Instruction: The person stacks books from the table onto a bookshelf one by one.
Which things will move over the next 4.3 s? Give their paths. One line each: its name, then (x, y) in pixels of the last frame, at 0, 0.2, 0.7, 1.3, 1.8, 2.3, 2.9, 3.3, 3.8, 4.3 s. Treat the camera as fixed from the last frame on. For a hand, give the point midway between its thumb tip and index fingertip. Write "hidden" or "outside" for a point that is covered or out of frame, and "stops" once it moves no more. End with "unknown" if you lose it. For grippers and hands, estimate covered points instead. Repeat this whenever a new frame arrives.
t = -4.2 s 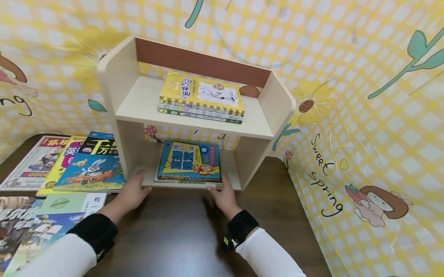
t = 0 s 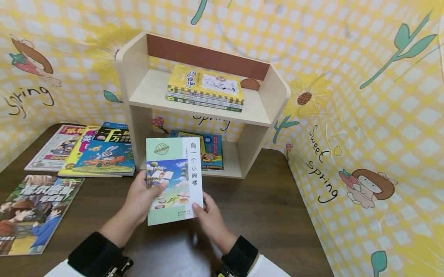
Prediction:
pale green and white book: (174, 180) (175, 180) (178, 184) (180, 201) (186, 198) (187, 187) (183, 166) (185, 161) (198, 120) (201, 102)
left hand: (155, 174) (157, 177) (157, 174) (144, 175) (153, 184) (154, 182) (146, 169) (151, 162) (164, 123) (168, 102)
right hand: (189, 195) (193, 194) (200, 191) (208, 194) (214, 184) (217, 178) (214, 177) (218, 172) (229, 135) (227, 115)

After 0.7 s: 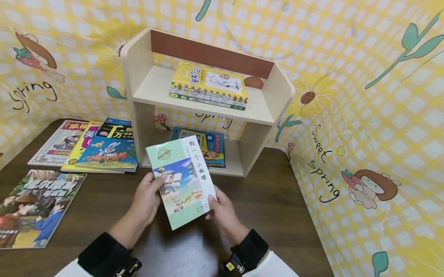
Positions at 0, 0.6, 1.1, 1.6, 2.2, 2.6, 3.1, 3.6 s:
pale green and white book: (181, 182) (182, 198) (188, 195) (190, 184) (186, 163) (189, 158) (203, 117) (205, 99)
left hand: (159, 170) (147, 172) (156, 181) (157, 178) (149, 166) (154, 159) (168, 120) (172, 99)
right hand: (202, 189) (210, 192) (216, 182) (219, 176) (216, 175) (220, 169) (232, 133) (230, 113)

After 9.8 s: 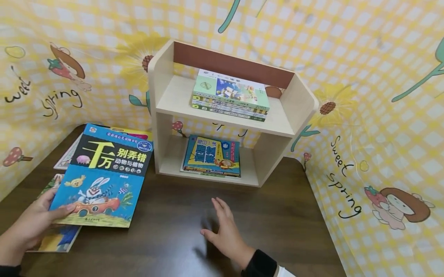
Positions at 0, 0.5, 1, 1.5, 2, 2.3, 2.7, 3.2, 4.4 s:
blue and black book with rabbit cover: hidden (127, 195) (190, 184) (204, 183) (206, 206) (203, 214) (207, 216) (208, 207) (205, 180)
right hand: (200, 212) (185, 204) (200, 199) (221, 194) (228, 199) (227, 201) (227, 198) (237, 188) (228, 187)

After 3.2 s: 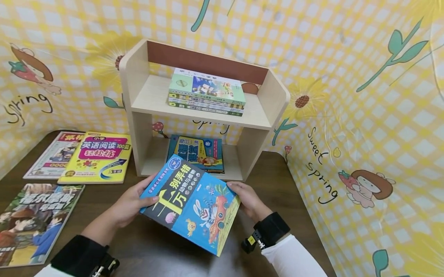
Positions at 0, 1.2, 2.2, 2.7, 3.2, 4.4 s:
blue and black book with rabbit cover: (191, 204) (187, 177) (192, 173) (192, 167) (193, 163) (195, 151)
left hand: (153, 182) (147, 170) (159, 180) (161, 178) (163, 173) (167, 159)
right hand: (220, 184) (210, 183) (213, 181) (211, 176) (210, 171) (214, 162)

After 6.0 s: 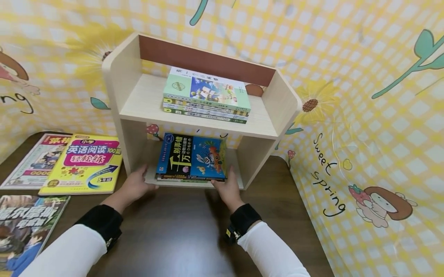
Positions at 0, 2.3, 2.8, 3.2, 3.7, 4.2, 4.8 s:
Sherlock Holmes illustrated book: (18, 235) hidden hidden hidden (131, 214) (169, 214) (179, 218)
right hand: (215, 171) (191, 228) (192, 227) (192, 225) (189, 220) (184, 228) (198, 222)

